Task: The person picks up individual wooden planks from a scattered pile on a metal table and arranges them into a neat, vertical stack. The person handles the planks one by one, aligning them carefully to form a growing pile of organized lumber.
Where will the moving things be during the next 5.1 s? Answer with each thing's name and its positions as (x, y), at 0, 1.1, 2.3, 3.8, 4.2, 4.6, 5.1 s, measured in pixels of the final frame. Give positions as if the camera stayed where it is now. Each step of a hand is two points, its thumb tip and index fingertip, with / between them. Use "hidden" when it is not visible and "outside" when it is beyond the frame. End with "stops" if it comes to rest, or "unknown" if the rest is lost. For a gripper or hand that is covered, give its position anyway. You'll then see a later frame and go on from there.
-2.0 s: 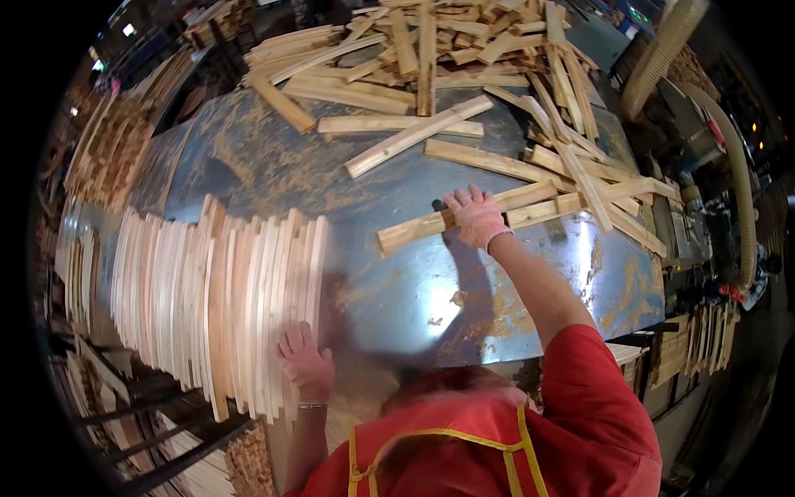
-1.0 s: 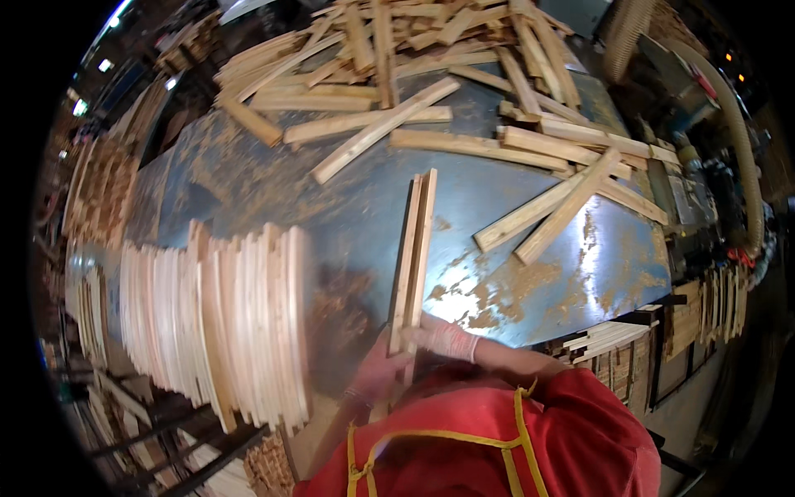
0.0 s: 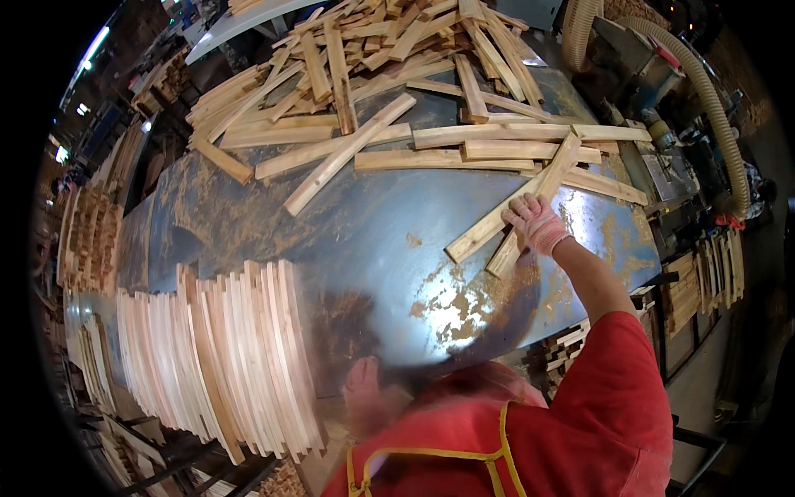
wooden plank: (534, 203) (345, 332) hidden hidden hidden hidden hidden
wooden plank: (497, 220) (343, 332) hidden hidden hidden hidden hidden
wooden plank: (441, 159) (441, 159) (345, 232) (361, 293) (325, 345) (321, 349) hidden
wooden plank: hidden hidden (526, 174) (414, 273) (331, 326) (330, 335) hidden
wooden plank: hidden hidden hidden (519, 222) (519, 222) (515, 220) (450, 323)
wooden plank: hidden hidden hidden hidden hidden (556, 154) (508, 188)
left hand: (395, 390)/(372, 359) (391, 402)/(367, 392) (386, 366)/(354, 353) (379, 367)/(366, 350) (354, 387)/(328, 368) (354, 378)/(327, 359) (441, 351)/(420, 325)
right hand: (523, 238)/(507, 215) (352, 343)/(358, 316) (426, 243)/(415, 210) (405, 261)/(419, 228) (351, 371)/(350, 336) (481, 258)/(466, 237) (524, 202)/(499, 180)

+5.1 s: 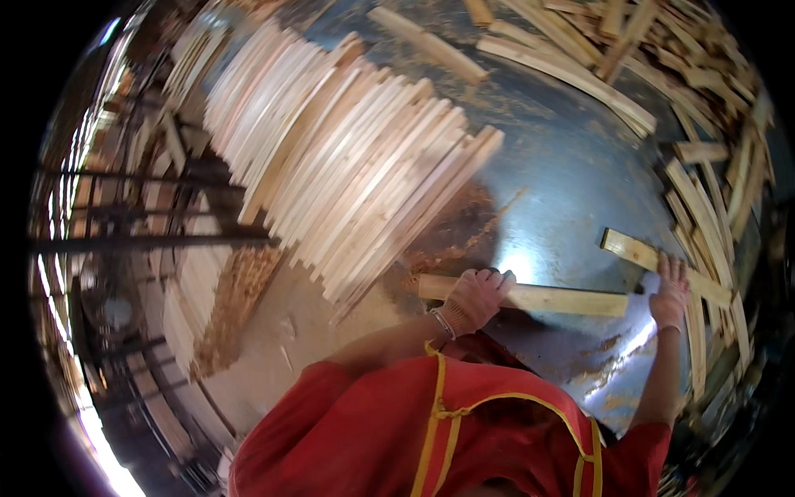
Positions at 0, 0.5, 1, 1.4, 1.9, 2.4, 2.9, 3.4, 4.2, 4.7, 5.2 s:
wooden plank: (522, 297) (486, 228) (453, 232) (453, 232) hidden hidden hidden hidden hidden hidden hidden
wooden plank: (665, 267) (536, 258) (435, 250) (437, 248) hidden hidden hidden hidden hidden hidden hidden
bundle of wooden planks: hidden hidden (403, 221) (411, 224) (453, 218) (460, 218) (597, 104) (455, 211) (442, 217) stops
wooden plank: hidden hidden (589, 226) (589, 226) (589, 226) (589, 226) (589, 226) (589, 226) (567, 208) (509, 260) (315, 216)
left hand: (496, 309)/(508, 275) (453, 279)/(452, 261) (305, 253)/(314, 252) (304, 252)/(318, 249) (369, 257)/(369, 245) (430, 193)/(416, 174) (399, 155)/(362, 58) (358, 220)/(368, 205) (310, 264)/(316, 267) (271, 235)/(293, 240) (336, 321)/(350, 273)
right hand: (659, 290)/(665, 253) (541, 241)/(548, 249) (463, 233)/(480, 213) (464, 229)/(473, 217) (494, 218)/(508, 206) (503, 217)/(519, 194) (616, 209)/(648, 182) (459, 292)/(477, 266) (557, 219)/(555, 190) (541, 205)/(548, 208) (368, 246)/(375, 234)

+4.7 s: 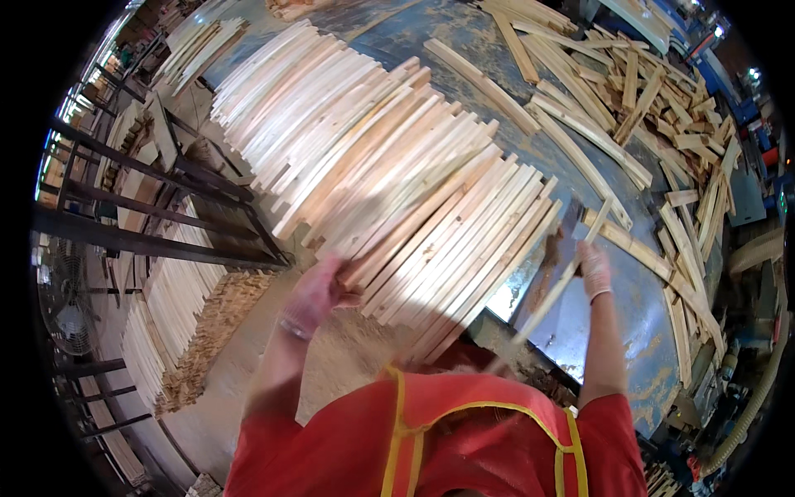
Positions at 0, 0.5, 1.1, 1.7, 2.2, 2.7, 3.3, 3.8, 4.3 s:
wooden plank: (559, 286) (464, 234) (453, 201) (362, 32) outside stops
wooden plank: hidden hidden hidden hidden hidden (582, 158) (557, 189) (467, 200) (446, 207)
wooden plank: hidden hidden hidden hidden hidden (632, 314) (632, 314) (632, 314) (615, 327)
left hand: (342, 253)/(357, 262) (446, 347)/(449, 298) (437, 273)/(435, 232) (342, 173)/(322, 151) (310, 144)/(292, 137) (340, 185)/(338, 146) (410, 231)/(408, 206) (423, 258)/(424, 213) (445, 247)/(455, 208)
right hand: (577, 242)/(576, 245) (461, 271)/(450, 262) (480, 264)/(475, 228) (515, 244)/(517, 245) (442, 196)/(460, 206) (452, 195)/(462, 185) (565, 221)/(577, 192) (443, 226)/(450, 220) (625, 332)/(637, 319)

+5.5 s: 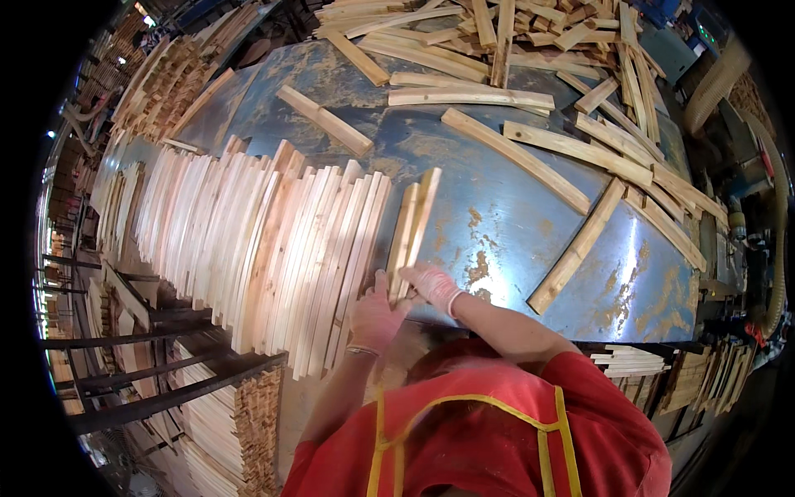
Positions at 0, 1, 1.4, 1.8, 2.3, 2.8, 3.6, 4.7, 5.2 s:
wooden plank: (576, 246) (544, 266) (446, 255) (385, 266) hidden hidden hidden hidden hidden
wooden plank: hidden (622, 217) (523, 251) (527, 227) (506, 36) stops
wooden plank: (515, 159) (515, 159) (515, 159) (515, 159) (515, 159) (475, 207) (398, 254) hidden hidden
wooden plank: hidden hidden (653, 181) (653, 181) (653, 181) (653, 181) (462, 262) hidden hidden
wooden plank: hidden hidden hidden hidden hidden hidden hidden (528, 243) (497, 244)
wooden plank: hidden (671, 229) (671, 229) (671, 229) (671, 229) (671, 229) (671, 229) (667, 231) (578, 229)
left hand: (401, 304)/(381, 281) (490, 313)/(490, 282) (410, 344)/(414, 323) (400, 324)/(380, 295) (478, 319)/(475, 291) (473, 262)/(466, 256) (407, 311)/(392, 283) (507, 265)/(504, 227) (493, 290)/(491, 289)
right hand: (405, 269)/(406, 273) (610, 222)/(607, 199) (523, 229)/(544, 204) (535, 302)/(555, 273) (591, 117)/(595, 97) (502, 255)/(502, 228) (437, 285)/(439, 280) (666, 241)/(675, 225) (576, 242)/(569, 209)

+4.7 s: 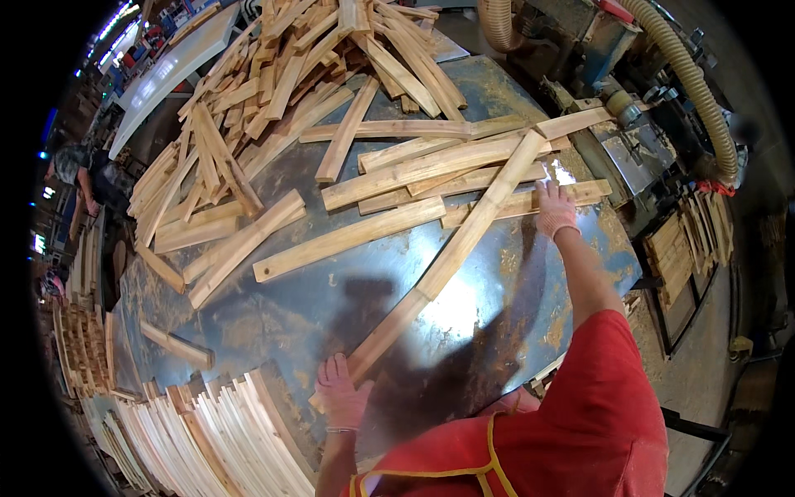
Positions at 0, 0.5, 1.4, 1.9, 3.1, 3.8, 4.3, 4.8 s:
wooden plank: (373, 348) (339, 382) hidden hidden hidden hidden hidden hidden
wooden plank: (528, 203) (391, 328) (300, 458) hidden hidden hidden hidden hidden
wooden plank: (482, 214) (482, 214) (386, 308) (331, 390) hidden hidden hidden hidden
wooden plank: hidden hidden (385, 322) (385, 322) (359, 414) (281, 458) hidden hidden
wooden plank: hidden hidden hidden hidden (331, 273) (305, 413) (310, 427) hidden
wooden plank: hidden hidden hidden hidden (388, 271) (388, 271) (353, 345) (348, 351)
wooden plank: hidden hidden hidden hidden (300, 427) (300, 427) (300, 427) (354, 397)
left hand: (366, 383)/(338, 355) (358, 424)/(362, 417) (313, 468)/(313, 461) (245, 486)/(228, 482) (382, 457)/(364, 443) (357, 478)/(336, 470) (381, 448)/(345, 436) (352, 443)/(345, 429)
right hand: (537, 209)/(538, 182) (401, 338)/(382, 296) (355, 386)/(341, 360) (339, 444)/(330, 424) (374, 289)/(368, 264) (327, 441)/(327, 418) (356, 397)/(357, 367) (381, 346)/(381, 328)

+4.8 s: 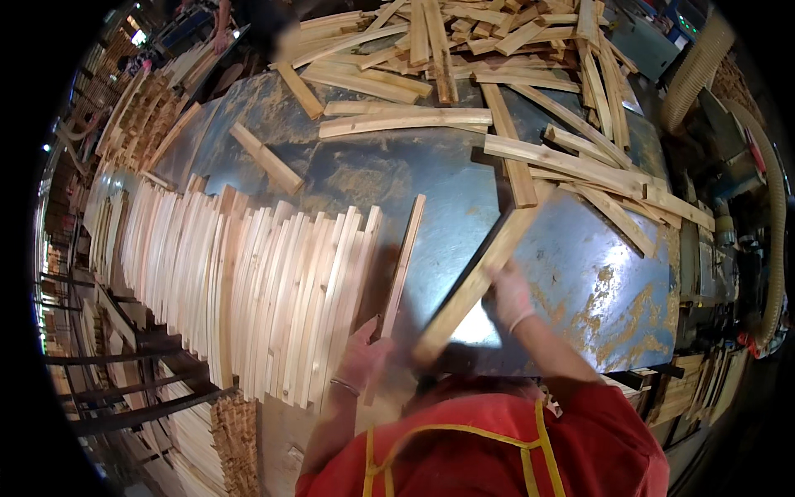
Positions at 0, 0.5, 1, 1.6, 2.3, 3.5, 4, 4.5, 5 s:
wooden plank: (400, 273) (374, 277) hidden hidden hidden hidden hidden hidden hidden
wooden plank: (478, 280) (370, 293) (369, 292) hidden hidden hidden hidden hidden hidden
wooden plank: (509, 143) (509, 143) (482, 184) (440, 264) (377, 316) hidden hidden hidden hidden
wooden plank: (565, 165) (565, 165) (565, 165) (428, 245) (361, 332) hidden hidden hidden hidden
bundle of wooden planks: hidden hidden hidden hidden (334, 315) (401, 278) (410, 218) (374, 308) (342, 315)
left hand: (390, 341)/(388, 325) (370, 356)/(350, 328) (360, 352)/(352, 342) (428, 334)/(413, 311) (273, 388)/(264, 384) (365, 276)/(340, 258) (263, 300)/(269, 242) (313, 328)/(311, 302) (342, 346)/(331, 326)
right hand: (482, 269)/(486, 257) (399, 294)/(401, 289) (462, 266)/(464, 267) (449, 267)/(453, 239) (390, 318)/(393, 308) (461, 252)/(462, 235) (490, 270)/(518, 224) (448, 344)/(455, 316) (397, 344)/(400, 331)

